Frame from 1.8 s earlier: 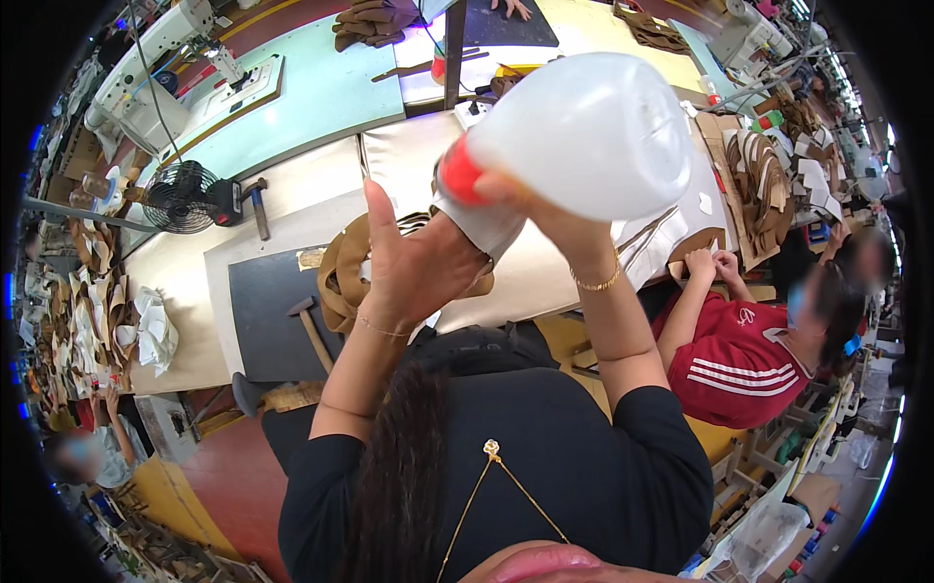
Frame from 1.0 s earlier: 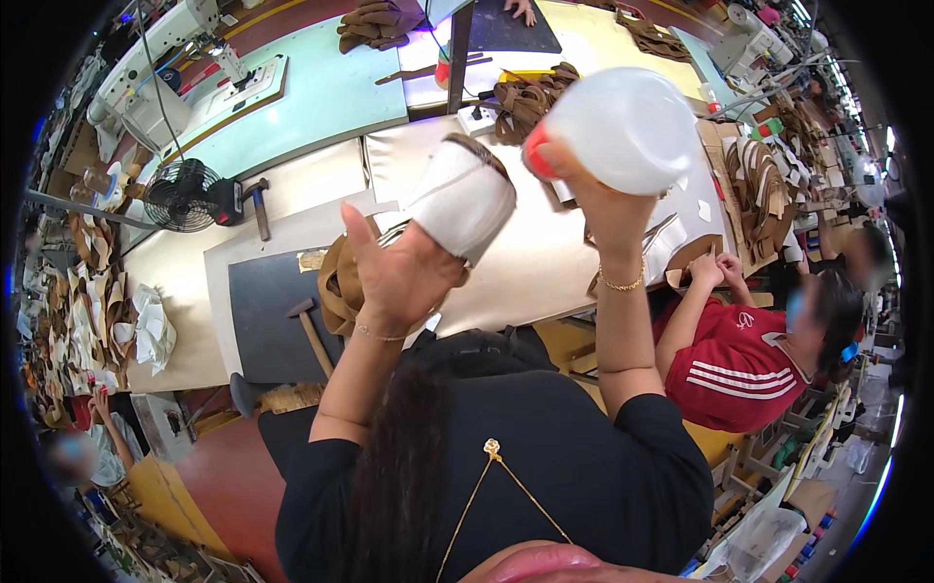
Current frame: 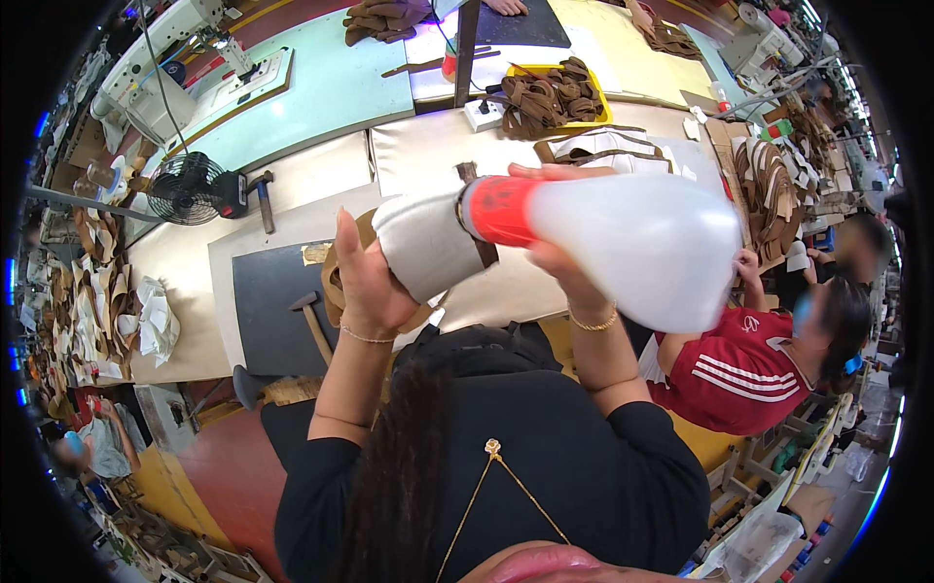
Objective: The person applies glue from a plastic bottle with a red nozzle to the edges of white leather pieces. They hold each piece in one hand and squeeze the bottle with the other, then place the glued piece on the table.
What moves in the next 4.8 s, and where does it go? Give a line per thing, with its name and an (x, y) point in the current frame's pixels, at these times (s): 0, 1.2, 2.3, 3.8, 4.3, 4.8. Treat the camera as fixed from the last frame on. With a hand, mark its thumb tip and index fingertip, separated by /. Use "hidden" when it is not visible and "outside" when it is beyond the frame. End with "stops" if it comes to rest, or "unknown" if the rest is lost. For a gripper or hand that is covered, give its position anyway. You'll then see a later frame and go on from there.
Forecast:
plastic glue bottle with red nozzle: (606, 240) (604, 201) (639, 158) (556, 196) (590, 190) (600, 214)
white leather piece with brown trim: (432, 243) (467, 207) (478, 212) (439, 188) (446, 187) (477, 208)
left hand: (322, 213)/(429, 193) (348, 193)/(498, 175) (333, 218)/(467, 193) (342, 185)/(478, 180) (327, 186)/(474, 158) (343, 201)/(480, 182)
right hand: (513, 251)/(547, 161) (491, 240)/(520, 167) (550, 178)/(571, 139) (482, 216)/(506, 160) (499, 205)/(518, 166) (540, 196)/(555, 158)

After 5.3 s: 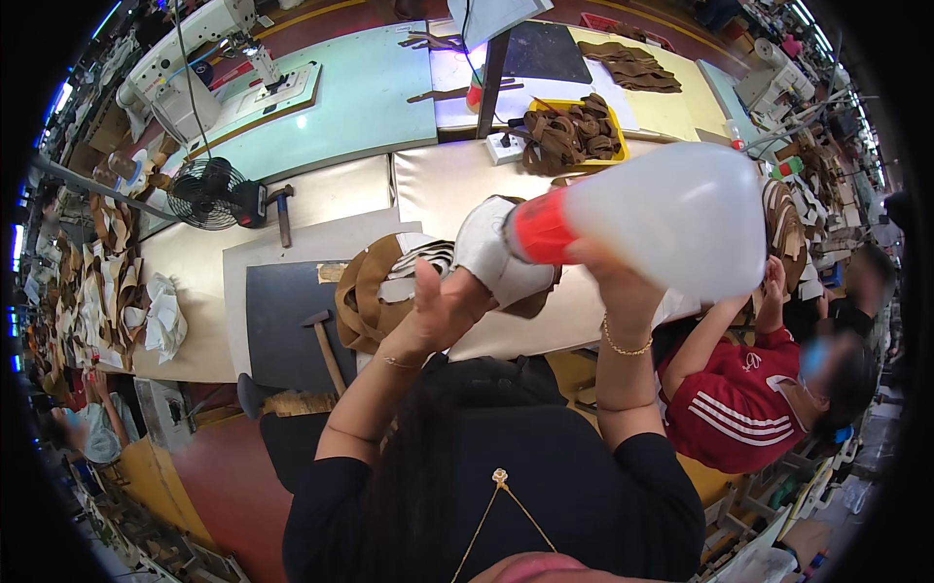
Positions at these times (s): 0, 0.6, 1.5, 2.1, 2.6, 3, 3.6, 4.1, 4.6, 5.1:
plastic glue bottle with red nozzle: (642, 222) (629, 257) (619, 299) (682, 208) (635, 253) (687, 246) (593, 289) (637, 217) (589, 257) (691, 247)
white leather piece with brown trim: (496, 255) (463, 223) (472, 266) (492, 283) (491, 256) (490, 257) (485, 231) (515, 248) (486, 225) (540, 256)
left hand: (392, 260)/(519, 231) (317, 222)/(456, 186) (381, 258)/(478, 231) (371, 264)/(481, 245) (352, 250)/(482, 234) (357, 246)/(485, 230) (371, 226)/(510, 215) (390, 245)/(508, 229) (359, 212)/(463, 190) (482, 308)/(483, 263)
right hand: (564, 248)/(586, 204) (569, 278)/(593, 234) (565, 246)/(581, 214) (590, 227)/(621, 197) (591, 245)/(605, 221) (609, 245)/(635, 215) (536, 264)/(546, 229) (571, 219)/(592, 186) (590, 283)/(561, 243) (685, 270)/(668, 241)

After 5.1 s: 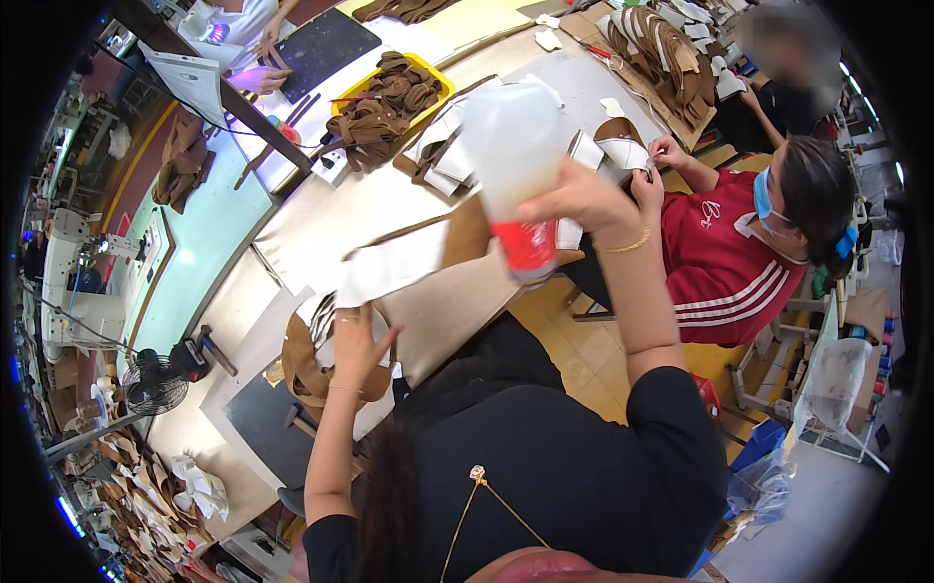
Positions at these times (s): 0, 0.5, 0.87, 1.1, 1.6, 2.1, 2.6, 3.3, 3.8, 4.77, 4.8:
plastic glue bottle with red nozzle: (518, 175) (590, 90) (555, 94) (548, 120) (462, 201) (443, 233) (405, 245) (429, 245) (335, 319) (345, 280) (346, 278)
white leather piece with brown trim: (409, 257) (510, 172) stops
white leather piece with brown trim: hidden hidden hidden hidden (362, 329) (339, 322) (333, 348) (326, 358) (328, 363) (257, 452) (263, 450)
left hand: (394, 332)/(368, 294) (508, 261)/(480, 223) (537, 262)/(527, 227) (520, 286)/(513, 262) (361, 296)/(350, 301) (333, 309)/(328, 314) (314, 341)/(314, 351) (305, 360)/(309, 345) (295, 364)/(307, 346) (217, 479)/(217, 438) (219, 470)/(219, 431)
right hand: (518, 214)/(493, 183) (586, 102)/(590, 105) (550, 99)/(554, 100) (543, 127)/(545, 128) (458, 212)/(454, 205) (436, 249)/(434, 235) (399, 273)/(404, 255) (420, 270)/(418, 251) (328, 314)/(329, 333) (337, 271)/(338, 290) (338, 269)/(339, 288)

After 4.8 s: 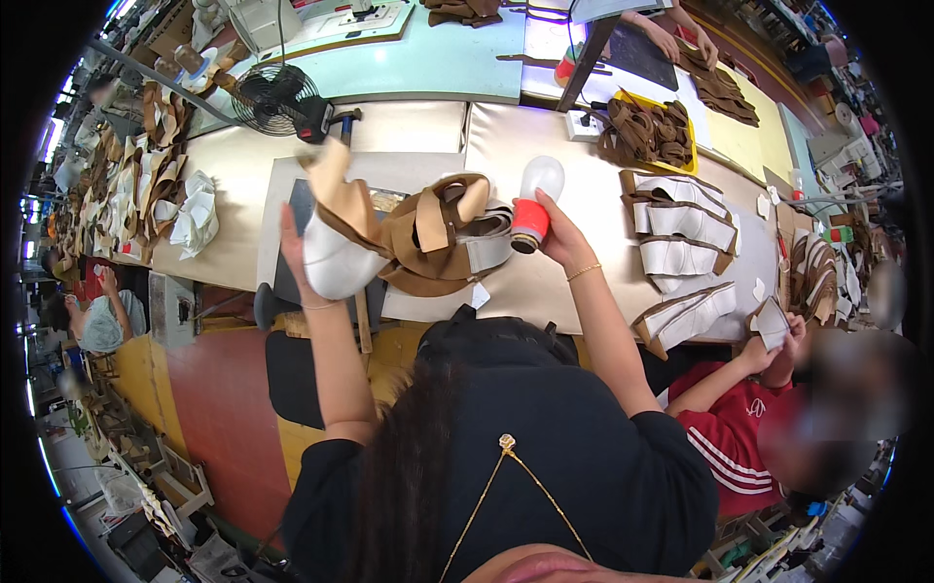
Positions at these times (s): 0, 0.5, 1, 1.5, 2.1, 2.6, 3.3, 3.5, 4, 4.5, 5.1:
plastic glue bottle with red nozzle: (536, 201) (512, 195) (553, 226) (690, 230) (653, 283) (705, 270) (715, 295) (717, 268) (695, 252) (707, 268) (766, 280)
white leather piece with brown trim: (341, 240) (409, 183) (472, 228) (514, 220) (531, 248) (565, 248) (572, 241) (572, 235) (592, 210) (598, 210) (578, 218)
left hand: (279, 211)/(322, 184) (424, 186)/(410, 170) (426, 195)/(463, 189) (489, 184)/(510, 175) (548, 202)/(567, 202) (543, 201)/(567, 197) (549, 185)/(586, 194) (544, 178)/(582, 186) (538, 180)/(605, 198) (518, 167)/(599, 175) (462, 120)/(579, 154)
right hand: (541, 190)/(519, 201) (529, 219)/(480, 184) (567, 241)/(511, 215) (651, 258)/(658, 195) (665, 259)/(686, 229) (650, 252)/(690, 227) (652, 284)/(679, 244) (657, 254)/(692, 231) (624, 233)/(657, 198) (633, 256)/(659, 216) (734, 258)/(763, 246)

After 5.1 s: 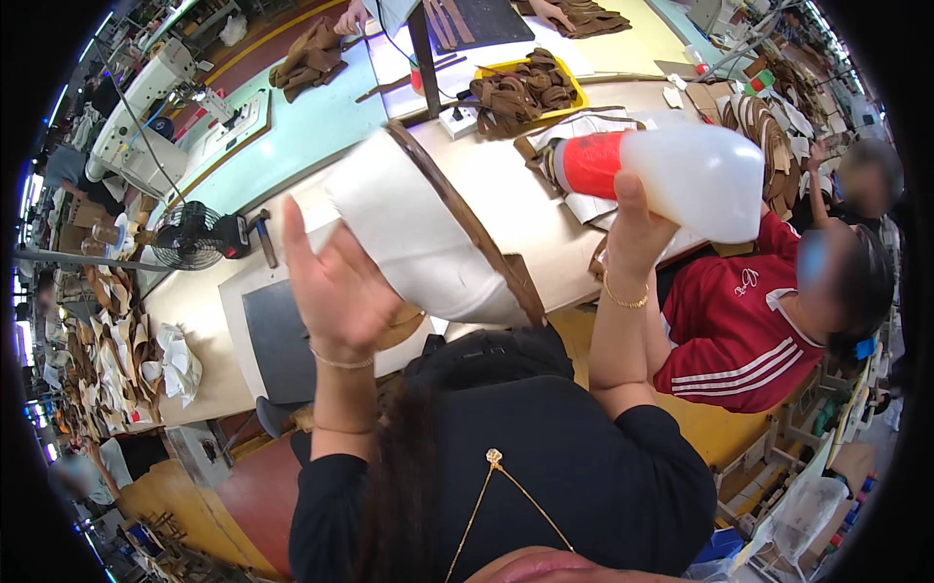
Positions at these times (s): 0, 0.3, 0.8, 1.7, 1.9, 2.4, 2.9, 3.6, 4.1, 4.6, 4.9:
plastic glue bottle with red nozzle: (664, 175) (592, 284) (593, 196) (569, 294) (634, 201) (586, 243) (596, 253) (579, 182) (558, 257) (556, 236) (625, 145)
white leather piece with brown trim: (430, 230) (421, 239) (428, 220) (424, 202) (414, 206) (408, 252) (420, 249) (421, 221) (418, 197) (415, 201) (432, 235)
left hand: (292, 209)/(397, 176) (312, 228)/(417, 195) (312, 234)/(424, 188) (307, 219)/(413, 176) (277, 193)/(387, 158) (281, 247)/(392, 205) (303, 254)/(403, 218) (311, 239)/(431, 193) (315, 228)/(445, 185) (321, 242)/(450, 200) (298, 219)/(427, 189)
right hand: (609, 175)/(646, 141) (517, 267)/(537, 182) (502, 230)/(530, 163) (485, 271)/(489, 214) (555, 211)/(591, 139) (504, 242)/(521, 176) (520, 241)/(540, 168) (494, 230)/(517, 180) (488, 247)/(497, 189) (468, 250)/(479, 179) (536, 159)/(582, 116)

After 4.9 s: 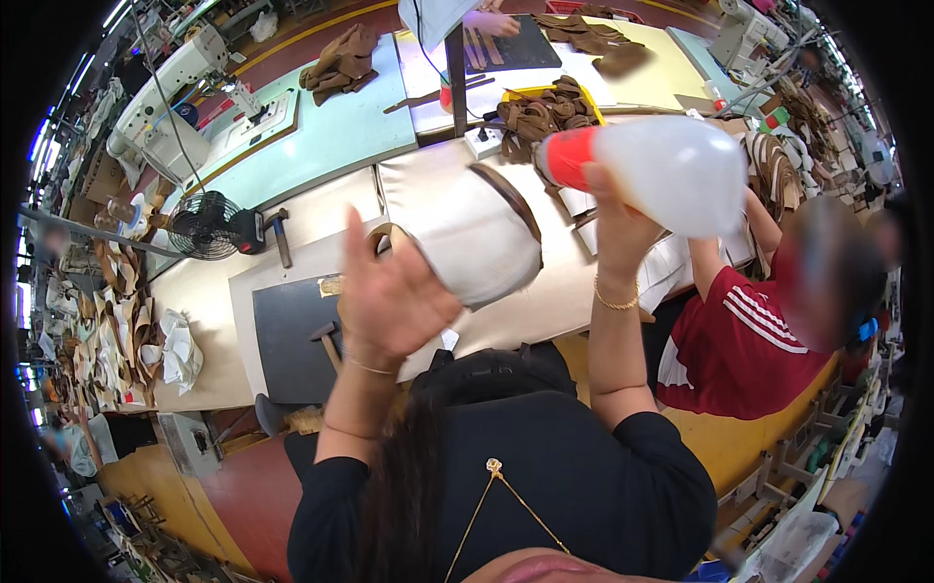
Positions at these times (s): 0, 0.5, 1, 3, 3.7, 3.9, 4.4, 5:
plastic glue bottle with red nozzle: (652, 171) (632, 256) (642, 168) (670, 202) (635, 297) (657, 177) (626, 163) (615, 172)
white leather piece with brown trim: (470, 238) (436, 252) (461, 258) (494, 251) (467, 230) (474, 229) (477, 238) (475, 214)
left hand: (343, 205)/(469, 195) (349, 228)/(431, 206) (375, 252)/(449, 218) (367, 257)/(477, 223) (345, 226)/(464, 196) (344, 228)/(460, 198) (356, 244)/(462, 208) (357, 209)/(470, 182)
right hand: (572, 177)/(616, 141) (547, 283)/(563, 180) (577, 196)/(598, 157) (588, 217)/(608, 185) (556, 254)/(572, 196) (568, 188)/(591, 155) (567, 171)/(593, 142) (546, 196)/(571, 163)

